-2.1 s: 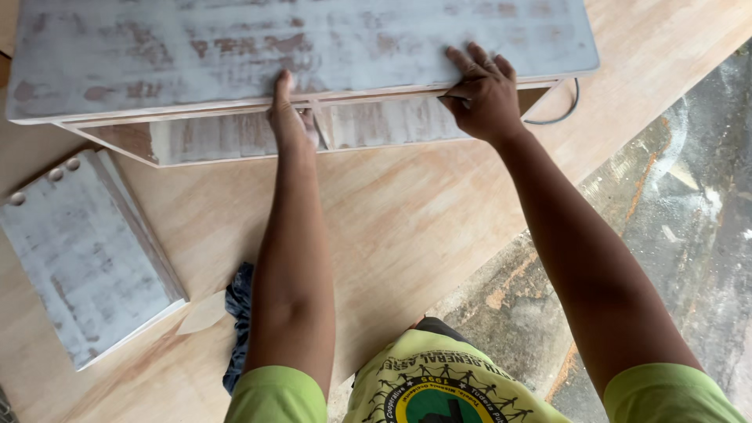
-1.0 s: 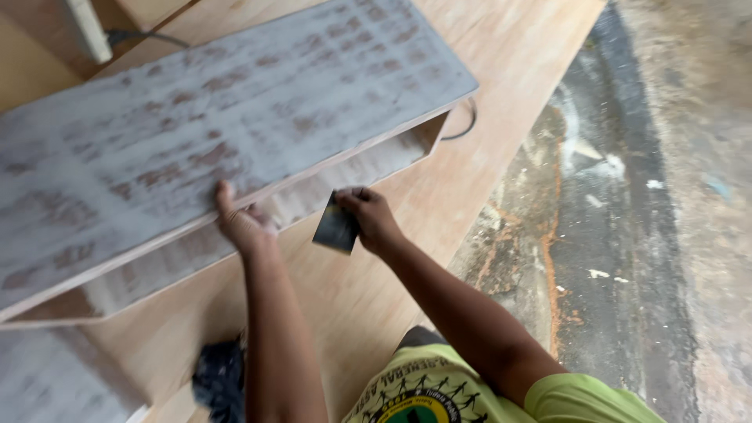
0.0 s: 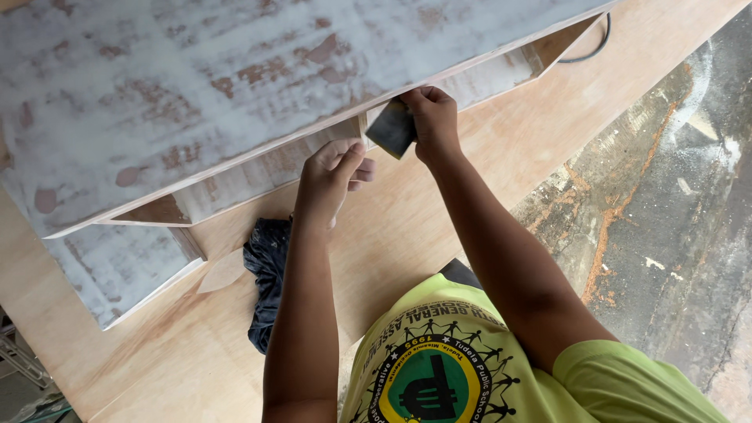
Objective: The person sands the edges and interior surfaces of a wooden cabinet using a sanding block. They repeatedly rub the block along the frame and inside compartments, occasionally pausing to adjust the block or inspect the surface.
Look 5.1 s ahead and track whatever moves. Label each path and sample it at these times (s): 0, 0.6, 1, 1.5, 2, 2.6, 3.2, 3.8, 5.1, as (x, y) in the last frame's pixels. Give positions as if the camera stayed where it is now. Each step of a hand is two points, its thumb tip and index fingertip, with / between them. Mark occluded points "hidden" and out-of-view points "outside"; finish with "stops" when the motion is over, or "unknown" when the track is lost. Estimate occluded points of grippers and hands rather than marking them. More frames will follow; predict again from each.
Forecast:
white-primed wooden cabinet: (308, 80) (308, 80) (308, 80) (308, 80) (308, 80) (308, 80) (329, 72) stops
folded black sandpaper: (392, 127) (383, 140) (387, 140) (387, 137) (371, 145) (392, 136) (389, 137) (391, 135) (370, 143)
left hand: (363, 143)/(363, 144) (359, 140)/(365, 153) (366, 141)/(371, 153) (369, 135)/(370, 153) (357, 140)/(355, 161) (344, 142)/(343, 160) (338, 111)/(361, 131) (336, 109)/(363, 127) (336, 110)/(354, 131)
right hand: (403, 91)/(408, 96) (375, 105)/(383, 112) (382, 102)/(389, 106) (384, 102)/(390, 107) (374, 104)/(377, 109) (405, 97)/(402, 101) (395, 96)/(397, 103) (404, 96)/(403, 101) (378, 102)/(378, 107)

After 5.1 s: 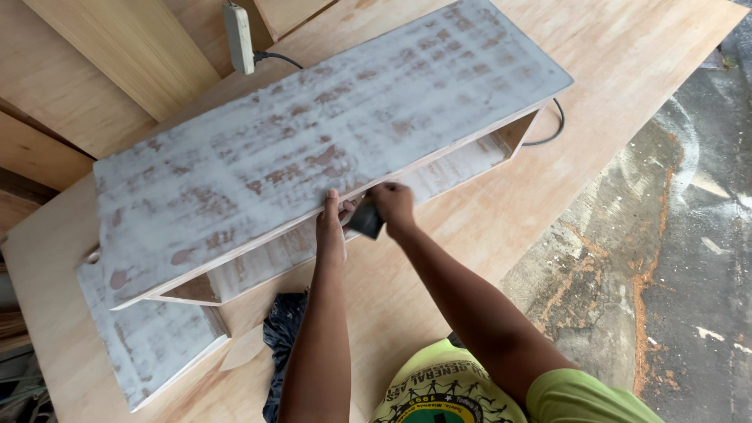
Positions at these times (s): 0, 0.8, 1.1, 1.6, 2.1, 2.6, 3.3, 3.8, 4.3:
white-primed wooden cabinet: (327, 162) (328, 163) (326, 164) (328, 166) (328, 166) (328, 166) (306, 117) (311, 122) (310, 122)
folded black sandpaper: (367, 216) (407, 195) (413, 194) (421, 186) (428, 221) (401, 219) (375, 175) (379, 163) (366, 154)
left hand: (335, 192)/(351, 206) (334, 192)/(349, 211) (337, 192)/(355, 201) (352, 214)/(365, 216) (361, 247)/(365, 251) (328, 228)/(318, 226) (315, 167)/(304, 158) (308, 151)/(305, 144) (299, 133)/(298, 129)
right hand: (370, 184)/(372, 188) (414, 163)/(414, 169) (416, 161)/(418, 168) (438, 157)/(435, 163) (430, 194)/(430, 199) (381, 188)/(383, 185) (358, 151)/(356, 147) (360, 131)/(360, 130) (352, 130)/(355, 122)

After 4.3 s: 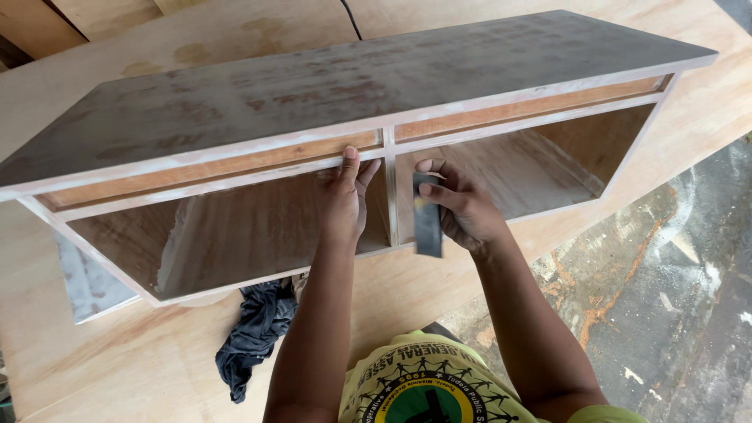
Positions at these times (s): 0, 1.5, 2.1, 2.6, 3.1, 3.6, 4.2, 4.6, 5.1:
white-primed wooden cabinet: (370, 153) (374, 125) (373, 128) stops
folded black sandpaper: (428, 215) (463, 148) (398, 162) (378, 176) (388, 170) (415, 157) (390, 166) (386, 157) (387, 173)
left hand: (349, 152)/(347, 143) (342, 100)/(349, 124) (342, 110)/(361, 137) (339, 103)/(356, 131) (343, 106)/(360, 142) (344, 96)/(369, 127) (340, 94)/(356, 116) (338, 95)/(352, 111) (340, 98)/(351, 112)
right hand: (421, 183)/(424, 169) (468, 124)/(420, 107) (379, 162)/(411, 117) (473, 130)/(402, 169) (374, 166)/(376, 163) (424, 144)/(415, 133) (393, 145)/(390, 138) (388, 158)/(395, 136) (376, 169)/(373, 143)

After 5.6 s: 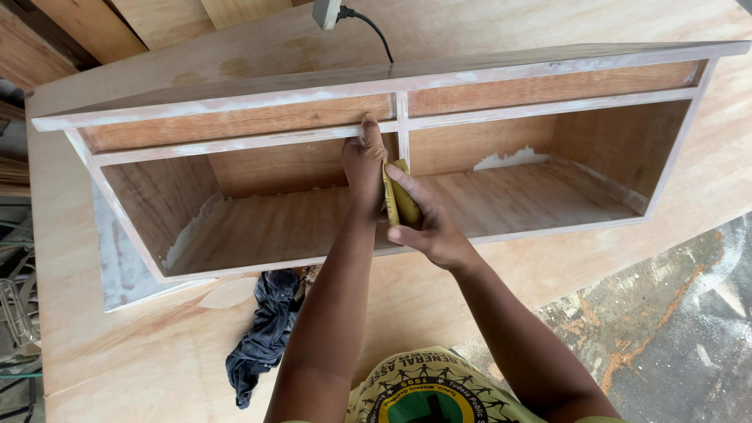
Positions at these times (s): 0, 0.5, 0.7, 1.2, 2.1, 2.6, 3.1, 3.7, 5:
white-primed wooden cabinet: (394, 150) (394, 152) (394, 152) (394, 151) (391, 155) (388, 158) (389, 170) (385, 227) (416, 256)
folded black sandpaper: (399, 196) (401, 193) (398, 198) (397, 203) (508, 170) (496, 137) (439, 208) (414, 313) (465, 383)
left hand: (369, 119)/(382, 146) (372, 124)/(376, 133) (371, 122)/(372, 128) (369, 119)/(382, 148) (370, 124)/(381, 147) (372, 124)/(382, 145) (375, 145)/(390, 169) (386, 256)/(403, 262) (446, 378)/(448, 356)
right hand: (387, 234)/(391, 166) (390, 210)/(393, 172) (398, 212)/(392, 180) (395, 206)/(388, 175) (471, 185)/(457, 132) (452, 154)/(438, 139) (449, 218)/(433, 189) (431, 320)/(409, 308) (477, 367)/(477, 352)

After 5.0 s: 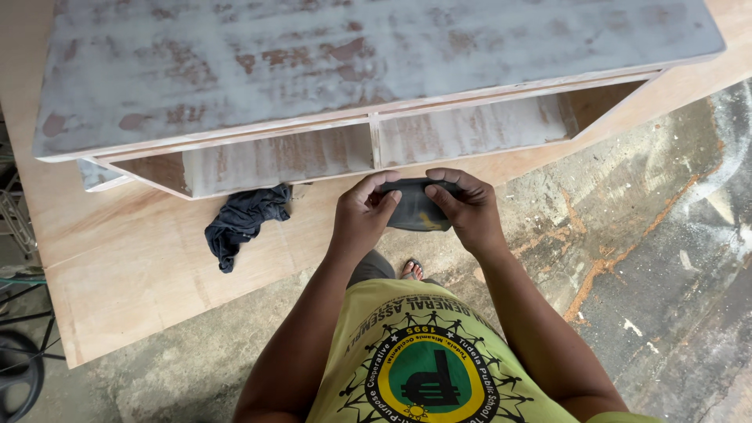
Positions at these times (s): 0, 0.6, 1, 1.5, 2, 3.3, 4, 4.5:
folded black sandpaper: (416, 203) (400, 194) (405, 193) (429, 204) (440, 208) (431, 215) (423, 212) (419, 212)
left hand: (396, 195)/(398, 177) (378, 186)/(380, 171) (384, 188)/(384, 176) (425, 207)/(430, 196) (431, 210)/(433, 199) (422, 215)/(419, 203) (414, 205)/(412, 201) (411, 207)/(411, 199)
right hand: (428, 189)/(430, 178) (426, 194)/(425, 180) (429, 189)/(431, 178) (433, 202)/(431, 190) (448, 213)/(446, 192) (449, 205)/(443, 208) (428, 211)/(431, 211) (440, 207)/(439, 203)

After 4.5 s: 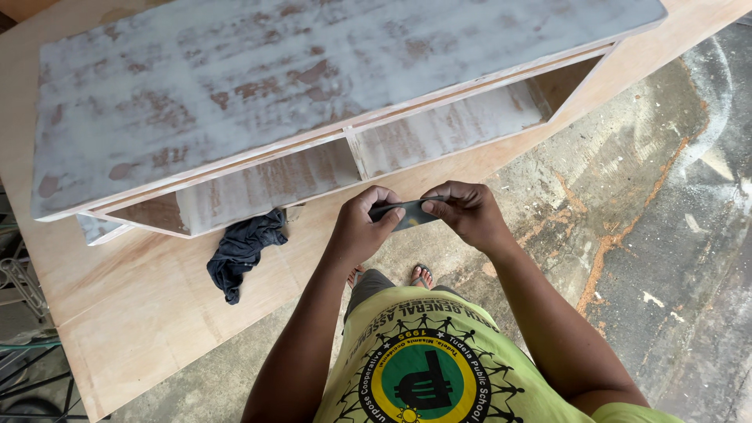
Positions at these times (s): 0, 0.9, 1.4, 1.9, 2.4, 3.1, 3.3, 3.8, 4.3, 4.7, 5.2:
folded black sandpaper: (408, 214) (411, 216) (414, 210) (410, 212) (410, 205) (405, 217) (406, 217) (404, 220) (404, 217) (413, 235) (403, 203)
left hand: (399, 211)/(398, 202) (408, 204)/(408, 204) (402, 199)/(406, 197) (397, 207)/(396, 204) (389, 210)/(388, 206) (402, 211)/(401, 209) (407, 212)/(404, 206) (398, 214)/(391, 206) (391, 216)/(386, 221) (406, 228)/(400, 213) (402, 198)/(405, 200)
right hand: (427, 206)/(425, 202) (409, 205)/(407, 200) (424, 195)/(420, 193) (425, 194)/(428, 192) (426, 190)/(429, 184) (397, 214)/(398, 206) (407, 210)/(410, 205) (416, 196)/(411, 194) (420, 191)/(418, 187) (413, 212)/(408, 203) (415, 206)/(420, 172)

